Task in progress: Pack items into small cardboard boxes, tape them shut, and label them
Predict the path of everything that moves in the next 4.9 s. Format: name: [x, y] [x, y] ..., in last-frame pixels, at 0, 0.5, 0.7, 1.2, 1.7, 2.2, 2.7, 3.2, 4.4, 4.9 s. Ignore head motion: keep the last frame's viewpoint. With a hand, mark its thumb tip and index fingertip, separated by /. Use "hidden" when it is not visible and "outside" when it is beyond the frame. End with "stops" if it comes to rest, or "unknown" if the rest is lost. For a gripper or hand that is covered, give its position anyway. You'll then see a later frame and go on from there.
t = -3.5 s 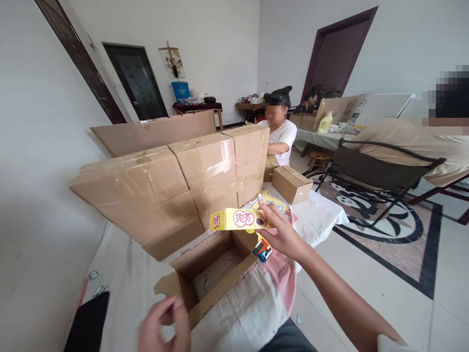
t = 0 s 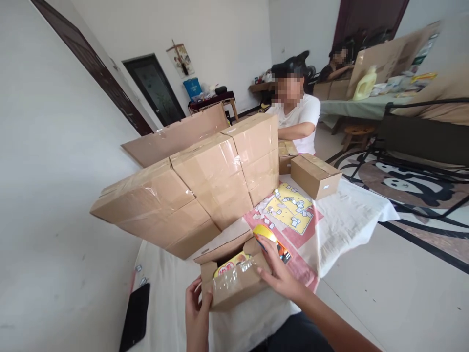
tape dispenser with yellow tape roll: [271, 242] [271, 242] [271, 242] [271, 242] [271, 242] [271, 242] [271, 242] [271, 242] [281, 252] [314, 290]
left hand: [205, 286]/[200, 280] [210, 284]/[202, 267] [224, 283]/[221, 263] [233, 286]/[235, 268] [232, 285]/[235, 269] [232, 286]/[234, 268] [234, 287]/[236, 268] [235, 288]/[237, 270] unknown
right hand: [260, 267]/[259, 240] [257, 252]/[250, 255] [261, 251]/[252, 254] [260, 252]/[253, 256] [262, 267]/[255, 256] [263, 264]/[254, 257] [263, 265]/[254, 257] [263, 264]/[254, 258] [284, 259]/[279, 238] [342, 312]/[307, 276]

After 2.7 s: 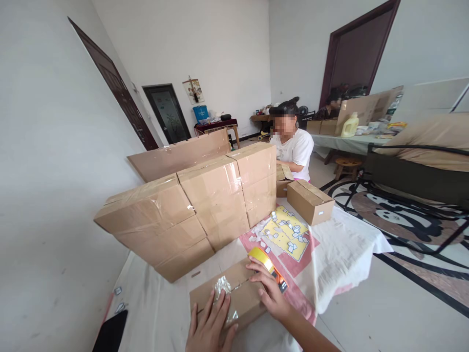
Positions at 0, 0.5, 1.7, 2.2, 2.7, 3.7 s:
small cardboard box: [227, 299] [226, 301] hidden [219, 307] stops
tape dispenser with yellow tape roll: [267, 266] [267, 266] [277, 279] [312, 320] [323, 336] [316, 291]
right hand: [259, 291]/[249, 283] [259, 291]/[249, 283] [279, 287]/[274, 264] [339, 344]/[303, 304] [335, 299]/[310, 315] [329, 288]/[322, 302]

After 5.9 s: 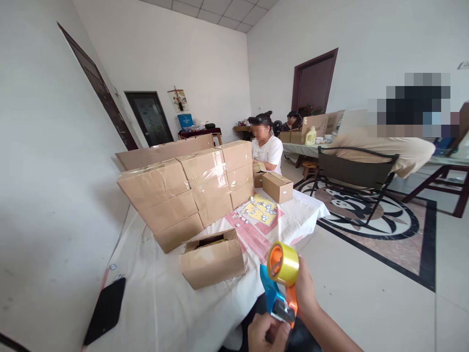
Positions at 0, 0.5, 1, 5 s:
tape dispenser with yellow tape roll: [281, 281] [288, 288] [293, 291] [277, 226]
right hand: [295, 254]/[289, 258] [305, 257]/[293, 263] [312, 261]/[301, 264] [279, 205]/[274, 217]

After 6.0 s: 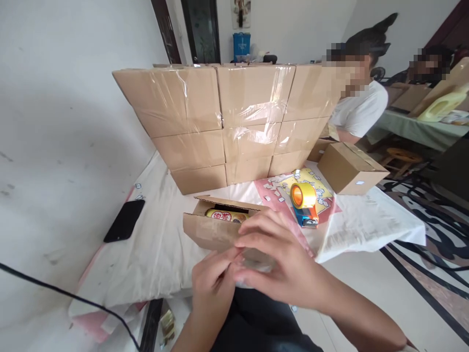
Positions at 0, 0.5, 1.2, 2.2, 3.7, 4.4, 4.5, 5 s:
small cardboard box: [220, 223] [234, 227] [231, 226] [231, 227] [231, 226] [229, 224] stops
tape dispenser with yellow tape roll: [304, 203] [304, 203] [304, 203] [304, 203] [304, 203] [305, 198] [309, 198] [357, 194]
strip of clear tape: [248, 262] [264, 229] [241, 215] [249, 209] [245, 215] hidden hidden hidden
left hand: [238, 256]/[245, 248] [221, 213]/[224, 203] [231, 227]/[227, 211] [242, 246]/[247, 234] [251, 244]/[246, 228] [239, 244]/[248, 236] stops
right hand: [235, 272]/[233, 256] [275, 214]/[277, 225] [244, 210]/[247, 209] [255, 201]/[254, 203] [267, 192]/[275, 185] [312, 209]/[322, 196] [320, 209]/[327, 197] [367, 206]/[380, 194]

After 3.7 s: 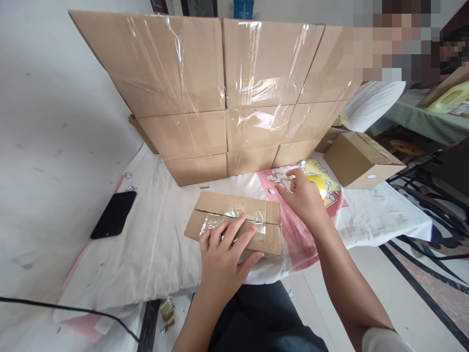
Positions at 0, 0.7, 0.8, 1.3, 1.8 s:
tape dispenser with yellow tape roll: [317, 188] [319, 195] [323, 196] [373, 191] [371, 191]
left hand: [261, 247]/[255, 229] [246, 246]/[256, 238] stops
right hand: [276, 186]/[285, 179] [322, 205]/[333, 191] [331, 205]/[337, 193] [380, 202]/[395, 190] [356, 198]/[359, 190]

